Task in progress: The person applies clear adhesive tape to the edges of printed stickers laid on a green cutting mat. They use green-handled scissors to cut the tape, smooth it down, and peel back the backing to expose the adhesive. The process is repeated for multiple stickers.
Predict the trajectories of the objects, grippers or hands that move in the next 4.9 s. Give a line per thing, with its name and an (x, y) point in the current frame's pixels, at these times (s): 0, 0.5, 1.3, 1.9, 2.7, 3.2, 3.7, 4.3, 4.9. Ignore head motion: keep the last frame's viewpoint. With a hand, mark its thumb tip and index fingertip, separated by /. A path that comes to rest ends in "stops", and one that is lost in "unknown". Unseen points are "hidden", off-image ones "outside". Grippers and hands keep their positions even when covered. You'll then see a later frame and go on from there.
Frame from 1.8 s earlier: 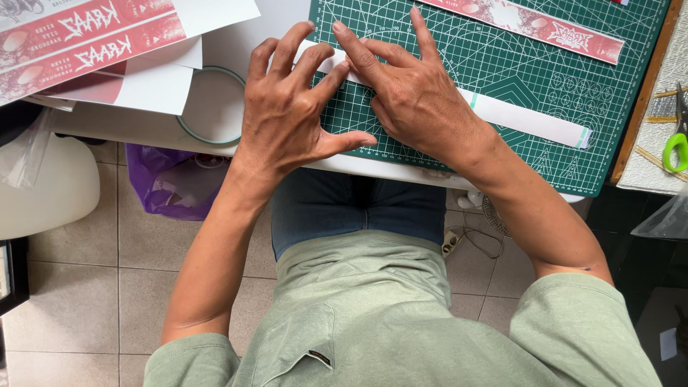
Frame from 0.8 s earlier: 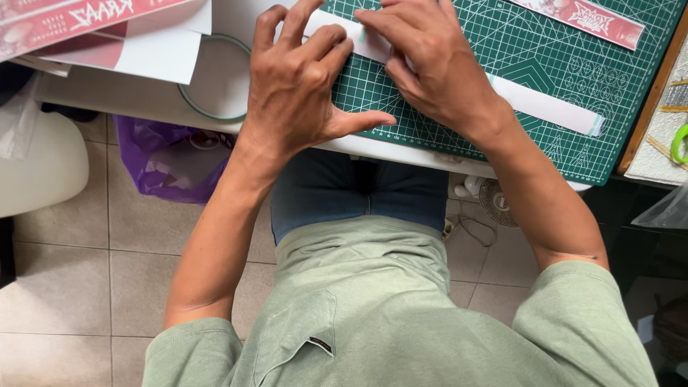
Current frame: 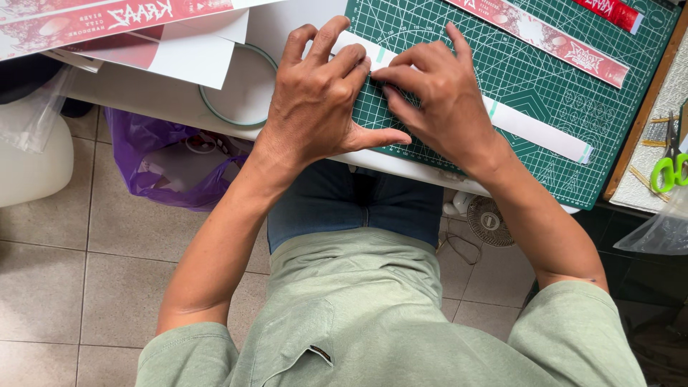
right hand: (386, 93)/(383, 82) (381, 74)/(387, 73) (378, 64)/(385, 62) (381, 51)/(392, 45) (393, 98)/(379, 75) (398, 108)/(378, 75) (397, 96)/(371, 65) (391, 103)/(373, 71) (400, 94)/(376, 63)

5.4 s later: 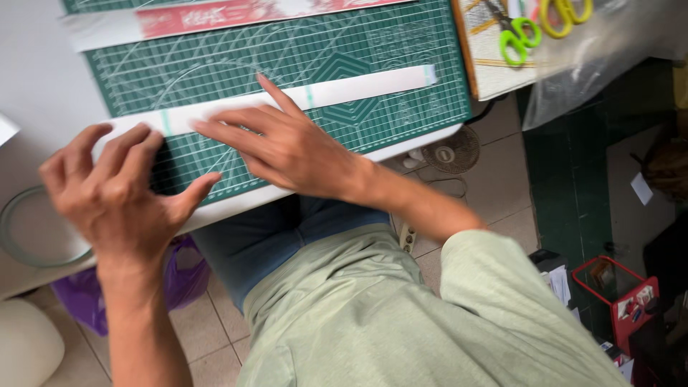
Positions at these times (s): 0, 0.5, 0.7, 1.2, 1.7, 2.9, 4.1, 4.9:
red printed KRAAZ strip with white back: (269, 103) (259, 97) (279, 98) (285, 98) (291, 99) (288, 99) (282, 109) (304, 131)
left hand: (220, 177)/(152, 146) (184, 177)/(124, 146) (223, 162)/(163, 132) (357, 160)/(302, 93) (349, 149)/(301, 100) (328, 142)/(310, 143) (322, 199)/(310, 182) (340, 156)/(322, 105)
right hand: (250, 151)/(213, 127) (447, 105)/(446, 79) (423, 106)/(429, 73) (424, 104)/(417, 77) (454, 102)/(448, 77) (458, 102)/(445, 92) (403, 163)/(399, 106) (444, 141)/(440, 134)

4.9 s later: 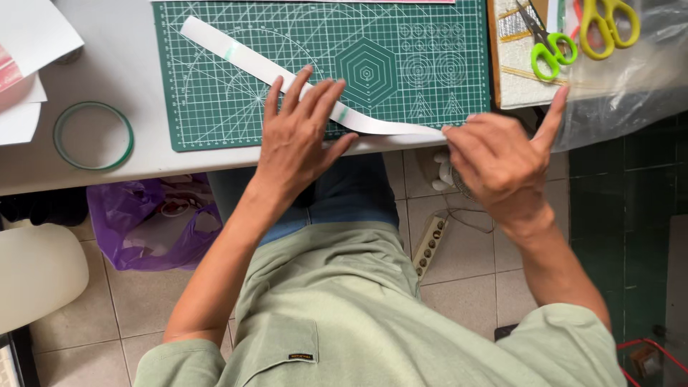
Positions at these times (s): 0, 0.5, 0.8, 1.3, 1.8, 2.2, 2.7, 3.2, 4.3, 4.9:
red printed KRAAZ strip with white back: (317, 100) (347, 102) (331, 88) (289, 80) stops
left hand: (352, 138)/(341, 83) (329, 106)/(322, 99) (298, 93)/(291, 86) (223, 51)/(209, 32) (361, 142)/(338, 81) (410, 152)/(390, 78) (410, 156)/(389, 81) (421, 145)/(387, 79) (424, 88)/(434, 82) (427, 88)/(433, 82)
right hand: (455, 141)/(451, 131) (501, 118)/(501, 97) (491, 85)/(490, 60) (437, 67)/(439, 45) (454, 97)/(457, 73) (439, 109)/(438, 83) (439, 118)/(437, 91) (453, 104)/(446, 83) (450, 107)/(442, 90) (454, 110)/(440, 90)

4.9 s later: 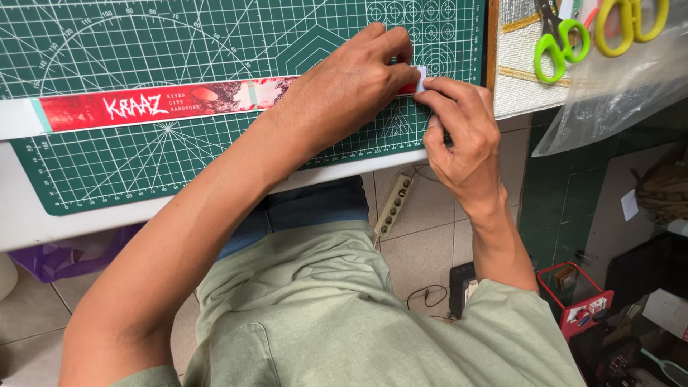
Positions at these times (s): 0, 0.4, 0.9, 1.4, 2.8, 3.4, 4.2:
red printed KRAAZ strip with white back: (210, 98) (210, 99) (211, 96) (213, 97) (222, 89) (229, 92) (222, 92)
left hand: (403, 88)/(411, 80) (402, 91)/(411, 82) (400, 104)/(405, 81) (413, 121)/(400, 83) (404, 100)/(397, 79) (288, 153)/(242, 108) (310, 209)/(261, 102)
right hand: (435, 117)/(420, 92) (436, 115)/(423, 93) (448, 82)/(442, 66) (426, 73)/(422, 61) (436, 110)/(423, 90) (432, 95)/(419, 80) (257, 64)/(257, 41)

